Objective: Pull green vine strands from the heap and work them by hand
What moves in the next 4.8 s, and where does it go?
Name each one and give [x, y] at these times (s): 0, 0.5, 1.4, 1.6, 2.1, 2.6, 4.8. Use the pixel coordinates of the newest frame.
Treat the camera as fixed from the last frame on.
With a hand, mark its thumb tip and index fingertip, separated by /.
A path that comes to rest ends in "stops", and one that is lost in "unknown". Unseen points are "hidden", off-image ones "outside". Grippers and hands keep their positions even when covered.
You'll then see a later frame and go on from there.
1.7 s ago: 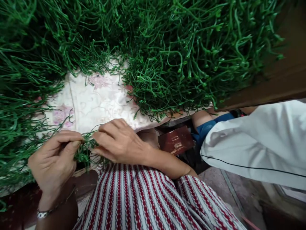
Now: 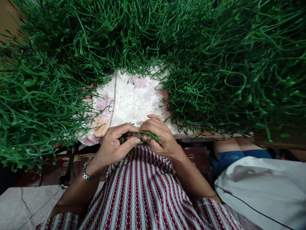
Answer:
small bunch of green vine strands: [139, 135] [143, 139] [127, 148] [126, 140] [132, 141] [132, 138] [154, 131]
left hand: [138, 138]/[139, 136] [141, 136]/[140, 140] [123, 146]/[130, 151] [124, 133]/[127, 135] [133, 128]/[134, 130] [137, 121]/[137, 121] [147, 106]/[143, 103]
right hand: [143, 137]/[139, 134] [139, 145]/[141, 148] [157, 149]/[161, 152] [162, 139]/[157, 138] [136, 140]/[142, 148] [143, 126]/[140, 130] unknown

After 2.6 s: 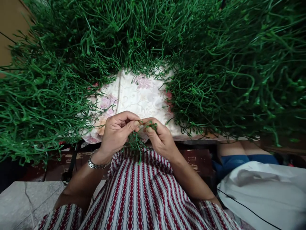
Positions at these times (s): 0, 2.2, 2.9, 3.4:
small bunch of green vine strands: [136, 137] [158, 131] [151, 128] [148, 128]
left hand: [142, 120]/[142, 121] [153, 106]/[148, 103] [145, 129]/[146, 126] [143, 132]/[143, 133]

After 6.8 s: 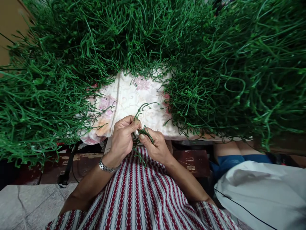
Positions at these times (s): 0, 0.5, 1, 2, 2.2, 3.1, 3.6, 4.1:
small bunch of green vine strands: [139, 133] [133, 128] [134, 126] [141, 139] stops
left hand: [142, 120]/[139, 125] [133, 107]/[131, 115] [134, 106]/[132, 112] [138, 136]/[146, 136] [138, 140]/[144, 140] [140, 137]/[139, 139] [138, 139]/[136, 143] [140, 140]/[134, 144]

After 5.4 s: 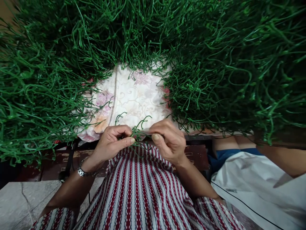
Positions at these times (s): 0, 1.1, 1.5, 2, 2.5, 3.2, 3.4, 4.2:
small bunch of green vine strands: [138, 134] [140, 154] [139, 160] [140, 159] [140, 148] [144, 161] [145, 170] [140, 152]
left hand: [135, 138]/[129, 142] [133, 154]/[127, 162] [132, 160]/[125, 169] [133, 158]/[125, 168] [133, 150]/[130, 158] [125, 156]/[126, 167] [127, 163]/[126, 175] [134, 150]/[132, 159]
right hand: [153, 135]/[148, 131] [155, 154]/[152, 160] [155, 158]/[155, 166] [149, 160]/[160, 165] [146, 165]/[146, 157] [145, 164]/[152, 166] [149, 172]/[160, 172] [146, 152]/[143, 156]

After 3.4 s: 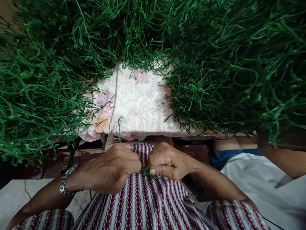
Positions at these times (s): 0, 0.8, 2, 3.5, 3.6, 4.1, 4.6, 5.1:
small bunch of green vine strands: [146, 171] [141, 153] [135, 133] [137, 160] [136, 160] [126, 146] [134, 130] [136, 129]
left hand: [128, 164]/[127, 176] [135, 151]/[133, 160] [137, 133]/[136, 133] [137, 161]/[128, 167] [136, 163]/[128, 169] [127, 150]/[119, 158] [136, 130]/[135, 137] [137, 127]/[135, 134]
right hand: [150, 174]/[161, 174] [147, 153]/[143, 157] [138, 140]/[139, 121] [140, 168]/[146, 167] [141, 168]/[146, 168] [156, 156]/[156, 157] [135, 144]/[135, 133] [133, 139]/[137, 138]

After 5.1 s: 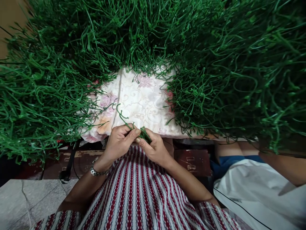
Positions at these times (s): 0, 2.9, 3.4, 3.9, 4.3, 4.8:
small bunch of green vine strands: [138, 131] outside hidden hidden hidden hidden
left hand: [139, 129]/[137, 137] outside [60, 113]/[57, 91] [46, 108]/[42, 84] [68, 123]/[56, 101] unknown

